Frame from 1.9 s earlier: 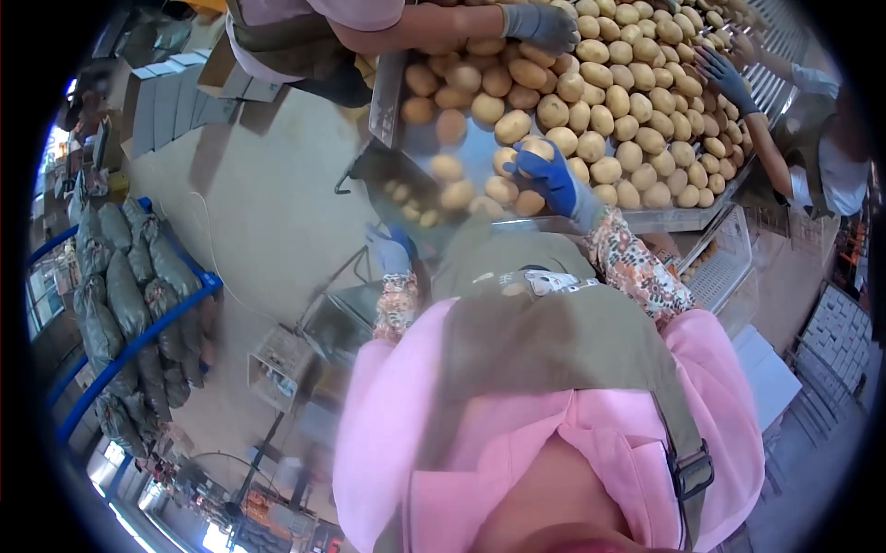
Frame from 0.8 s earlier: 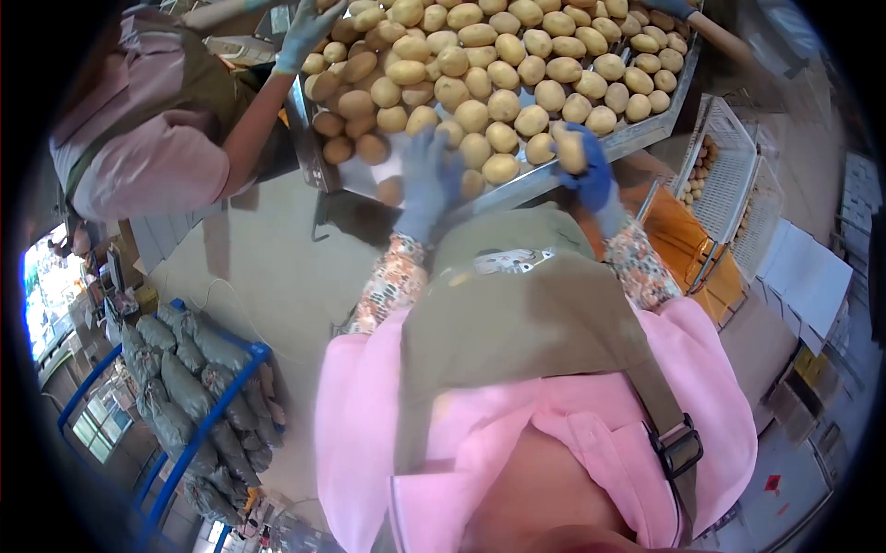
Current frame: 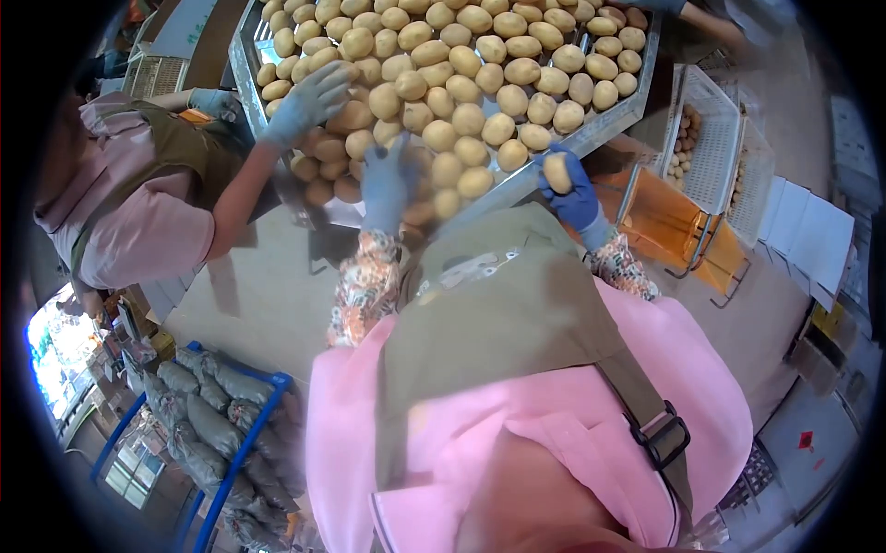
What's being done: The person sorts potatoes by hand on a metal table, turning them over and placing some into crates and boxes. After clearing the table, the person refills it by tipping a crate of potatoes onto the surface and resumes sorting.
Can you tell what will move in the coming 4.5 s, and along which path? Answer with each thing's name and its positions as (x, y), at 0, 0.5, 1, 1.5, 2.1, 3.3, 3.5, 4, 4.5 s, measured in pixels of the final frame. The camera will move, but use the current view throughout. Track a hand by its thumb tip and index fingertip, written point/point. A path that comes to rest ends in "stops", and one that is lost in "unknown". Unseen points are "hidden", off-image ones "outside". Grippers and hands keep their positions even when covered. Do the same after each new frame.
oval yellow potato: (556, 173) (518, 189) (673, 226) hidden hidden hidden hidden hidden hidden
left hand: (421, 163)/(409, 136) (465, 147)/(444, 121) (404, 238)/(384, 217) (399, 142)/(368, 124) (364, 236)/(334, 229) (404, 235)/(375, 216) (388, 229)/(360, 213) (386, 160)/(356, 138) (412, 186)/(385, 155)
right hand: (559, 175)/(558, 148) (529, 181)/(517, 166) (656, 212)/(674, 213) (624, 143)/(617, 134) (442, 222)/(428, 220) (462, 135)/(463, 150) (492, 110)/(506, 133) (454, 95)/(461, 114) outside

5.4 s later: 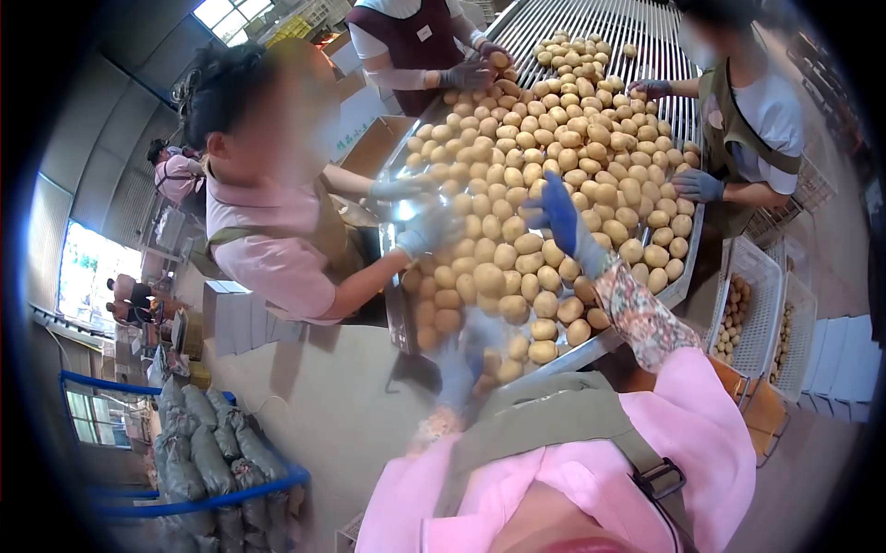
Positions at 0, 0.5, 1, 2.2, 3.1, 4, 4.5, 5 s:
left hand: (481, 351)/(471, 336) (475, 380)/(461, 356) (484, 329)/(458, 313) (502, 343)/(488, 323) (475, 356)/(460, 344) (496, 370)/(468, 347) (475, 355)/(453, 343) (453, 395)/(426, 413)
right hand: (530, 219)/(518, 215) (554, 352)/(543, 340) (506, 351)/(494, 347) (527, 355)/(522, 335) (556, 315)/(543, 296) (587, 326)/(576, 316) (504, 384)/(486, 385) (585, 334)/(565, 307)

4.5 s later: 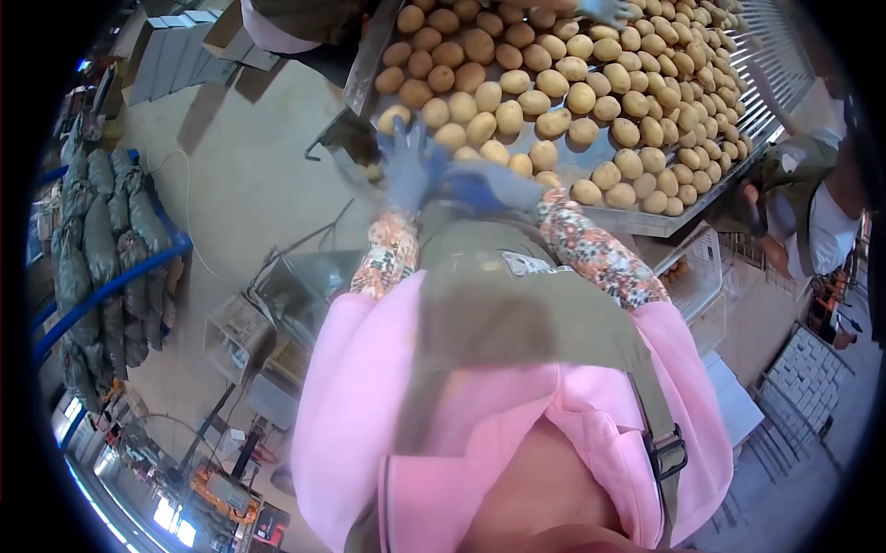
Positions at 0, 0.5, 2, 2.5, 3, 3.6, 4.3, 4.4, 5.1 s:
left hand: (441, 150)/(421, 124) (384, 184)/(343, 195) (389, 222)/(384, 233) (382, 211)/(378, 222) (377, 212)/(374, 222) (372, 220)/(372, 229) (376, 229)/(377, 227) (373, 226)/(368, 227) (421, 139)/(417, 119)
right hand: (462, 200)/(441, 191) (562, 197)/(559, 157) (459, 197)/(446, 172) (555, 197)/(571, 164) (514, 186)/(509, 160) (449, 194)/(439, 177) (521, 181)/(525, 144) (444, 192)/(452, 157) (588, 189)/(591, 165)

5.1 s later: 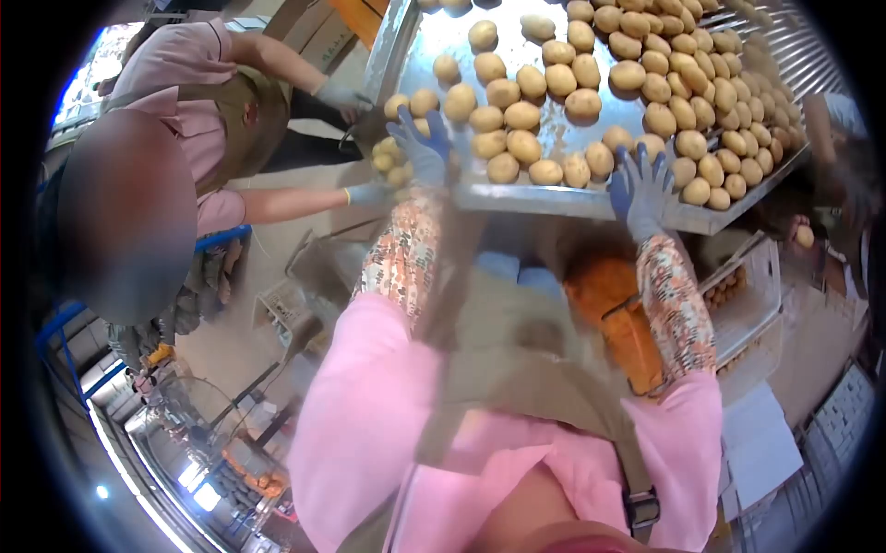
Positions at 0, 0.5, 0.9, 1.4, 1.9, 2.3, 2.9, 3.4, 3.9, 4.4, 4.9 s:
left hand: (437, 125)/(425, 103) (444, 102)/(418, 91) (439, 102)/(416, 91) (437, 102)/(414, 91) (436, 102)/(416, 91) (438, 103)/(414, 91) (455, 98)/(423, 83) (789, 235)/(815, 214) (835, 332)/(846, 302) (779, 370)/(805, 311) (516, 331)/(604, 209)
right hand: (618, 175)/(620, 149) (619, 174)/(622, 148) (616, 174)/(620, 148) (617, 173)/(620, 149) (617, 173)/(621, 147) (616, 173)/(620, 148) (620, 174)/(623, 151) (622, 157)/(632, 125) (620, 181)/(619, 160) stops

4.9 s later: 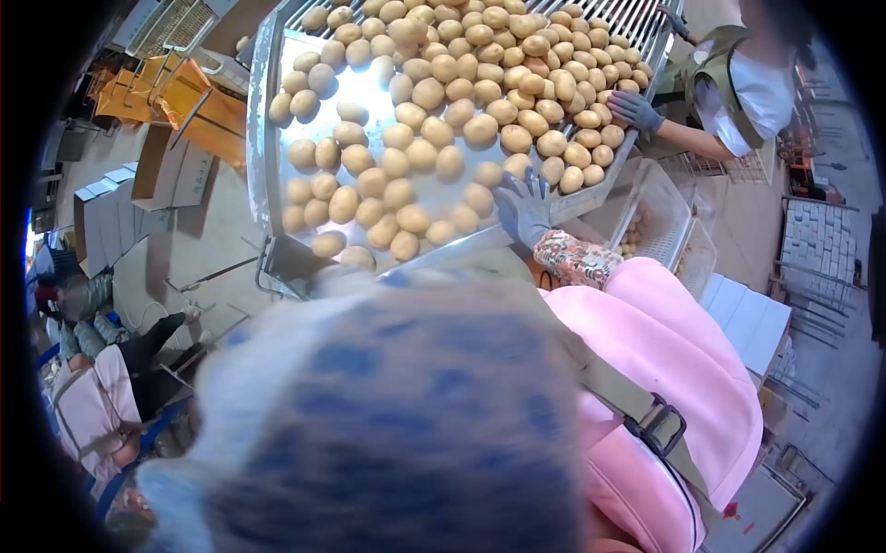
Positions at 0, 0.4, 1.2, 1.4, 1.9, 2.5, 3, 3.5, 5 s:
left hand: (512, 416)/(526, 334) (303, 471)/(258, 417) unknown
right hand: (501, 203)/(496, 193) (496, 207)/(489, 196) (455, 190)/(443, 172) (462, 224)/(445, 219) (496, 196)/(480, 167) (407, 0)/outside (415, 77)/(411, 58) (441, 216)/(413, 193) (458, 211)/(448, 186)

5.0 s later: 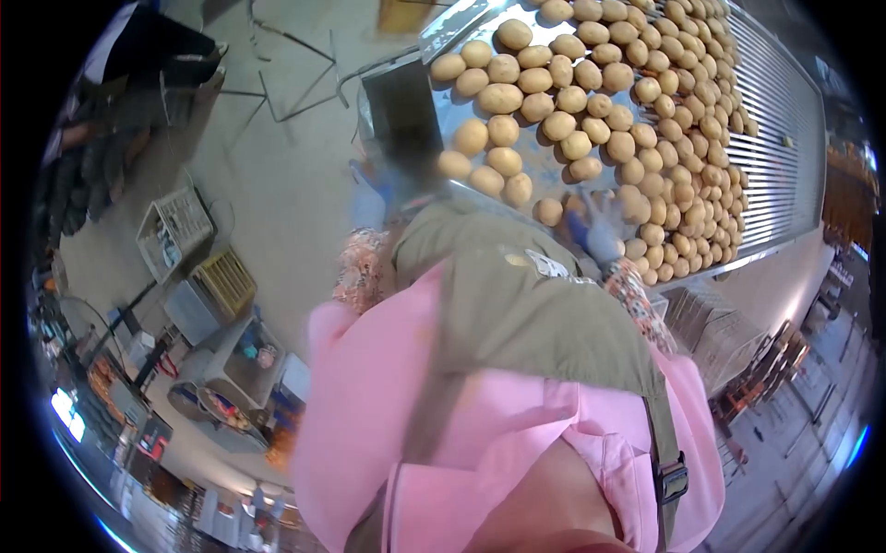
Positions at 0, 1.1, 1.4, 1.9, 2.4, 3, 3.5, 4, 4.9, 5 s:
oval yellow potato: hidden hidden hidden hidden hidden hidden hidden hidden (436, 157) (400, 146)
left hand: (387, 173)/(356, 165) (549, 174)/(561, 141) (564, 197)/(576, 167) (571, 184)/(577, 159) (629, 212)/(638, 178) (552, 207)/(564, 164) (502, 199)/(506, 168) (421, 153)/(393, 138) (377, 160)/(376, 159) (382, 161)/(381, 162)
right hand: (574, 210)/(584, 187) (633, 207)/(621, 191) (689, 215)/(696, 213) (719, 135)/(717, 135) (699, 130)/(685, 137) (611, 126)/(621, 111) (560, 202)/(580, 172) (533, 192)/(552, 171) (476, 196)/(470, 163) (505, 182)/(501, 153)

